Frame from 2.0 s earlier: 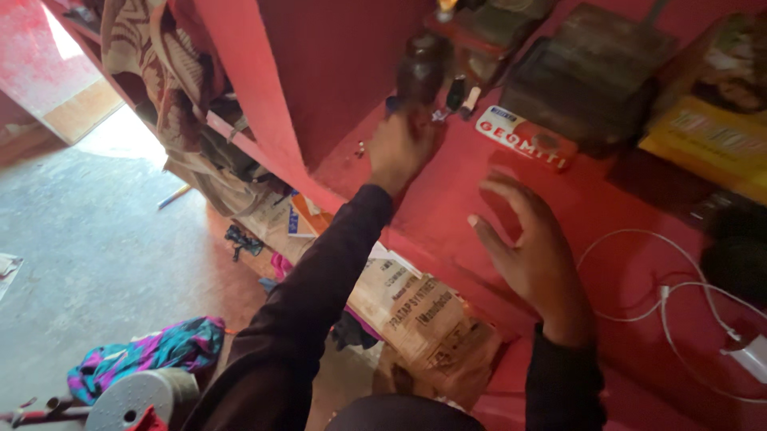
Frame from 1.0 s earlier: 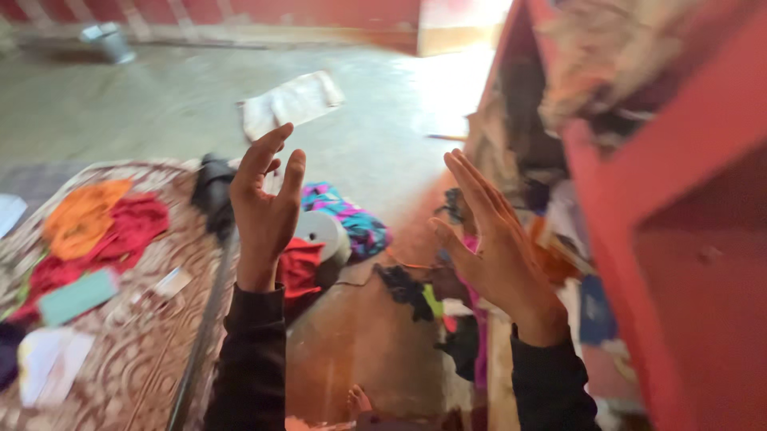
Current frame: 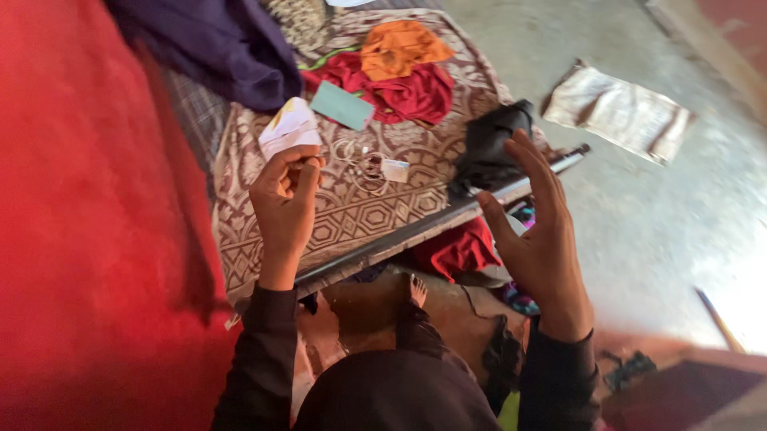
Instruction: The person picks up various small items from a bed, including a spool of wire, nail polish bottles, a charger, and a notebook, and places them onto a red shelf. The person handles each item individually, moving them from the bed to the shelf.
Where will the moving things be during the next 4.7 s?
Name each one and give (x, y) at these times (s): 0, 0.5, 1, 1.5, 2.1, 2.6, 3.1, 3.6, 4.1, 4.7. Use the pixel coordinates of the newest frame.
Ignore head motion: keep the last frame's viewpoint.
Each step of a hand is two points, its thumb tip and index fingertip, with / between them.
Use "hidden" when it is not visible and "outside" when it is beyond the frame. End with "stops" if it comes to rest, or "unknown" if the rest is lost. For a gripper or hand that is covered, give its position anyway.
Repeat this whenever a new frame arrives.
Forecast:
pale green notebook: (343, 105) (343, 105) (343, 105) (343, 105) (343, 105) (348, 33) (365, 50) (386, 65) (387, 29) outside
left hand: (314, 161)/(316, 151) (291, 164)/(281, 153) (299, 122)/(290, 110) (363, 116)/(354, 105) (360, 121)/(352, 110) (374, 133)/(369, 121) (376, 130)/(371, 122) (388, 109)/(387, 114) (379, 93)/(383, 103) (380, 71)/(390, 86)
right hand: (481, 199)/(510, 142) (440, 131)/(435, 102) (466, 106)/(461, 90) (425, 97)/(421, 88) (392, 118)/(391, 114) (378, 121)/(381, 112) (392, 134)/(389, 134) (400, 152)/(394, 153) (404, 109)/(408, 119) (411, 109)/(417, 99)

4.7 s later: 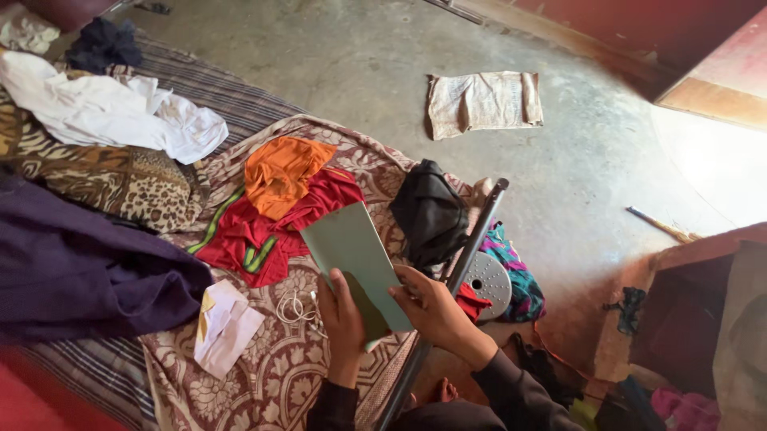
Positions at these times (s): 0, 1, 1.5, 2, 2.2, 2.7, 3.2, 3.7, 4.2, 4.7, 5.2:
pale green notebook: (357, 269) (586, 319) outside outside outside outside hidden hidden hidden hidden hidden
left hand: (333, 272)/(348, 268) (587, 320)/(580, 290) (696, 325)/(710, 337) outside outside outside unknown
right hand: (390, 292)/(387, 271) (560, 358)/(547, 340) outside outside outside outside unknown

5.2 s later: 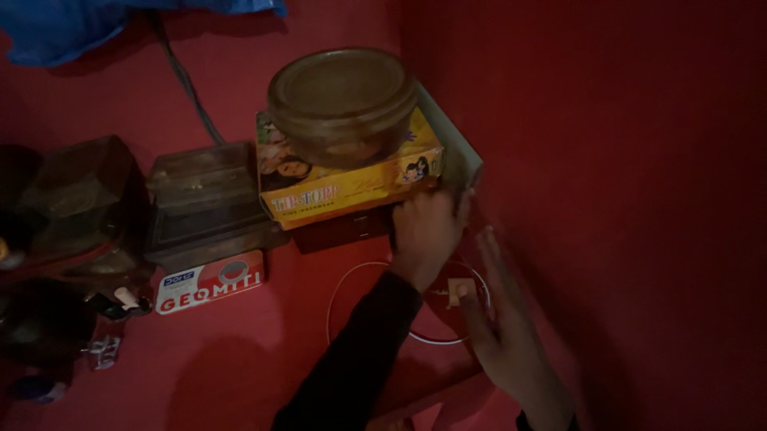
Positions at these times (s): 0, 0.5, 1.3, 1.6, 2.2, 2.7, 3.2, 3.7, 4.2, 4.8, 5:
pale green notebook: (451, 144) (449, 145) (432, 123) (419, 149) (419, 149) hidden hidden hidden hidden hidden hidden
left hand: (469, 195)/(444, 215) (457, 184)/(437, 200) (450, 160)/(443, 173) (435, 177)/(417, 193) (189, 403)/(193, 390) outside unknown
right hand: (467, 291)/(484, 236) (463, 280)/(482, 224) (452, 272)/(473, 223) (443, 280)/(460, 232) (274, 407)/(272, 342) outside unknown

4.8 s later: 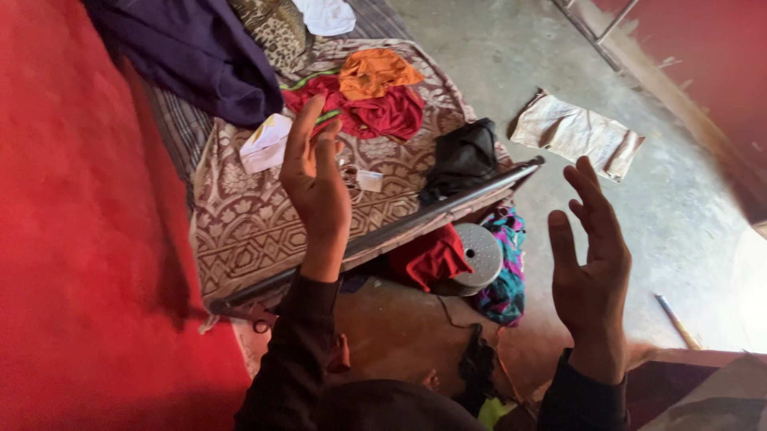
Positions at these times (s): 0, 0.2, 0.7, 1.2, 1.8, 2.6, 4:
red cable: (351, 178) (351, 178) (351, 178) (351, 178) (361, 181) (360, 222) (391, 93)
left hand: (324, 138)/(313, 103) (299, 139)/(302, 118) (291, 132)/(291, 125) (375, 169)/(371, 173) (374, 184)/(368, 185) (370, 227)/(365, 225) (344, 84)/(333, 78)
right hand: (553, 215)/(569, 172) (508, 177)/(515, 136) (444, 123)/(437, 102) (425, 133)/(420, 123) (434, 166)/(427, 152) (418, 152)/(412, 146) (423, 64)/(412, 68)

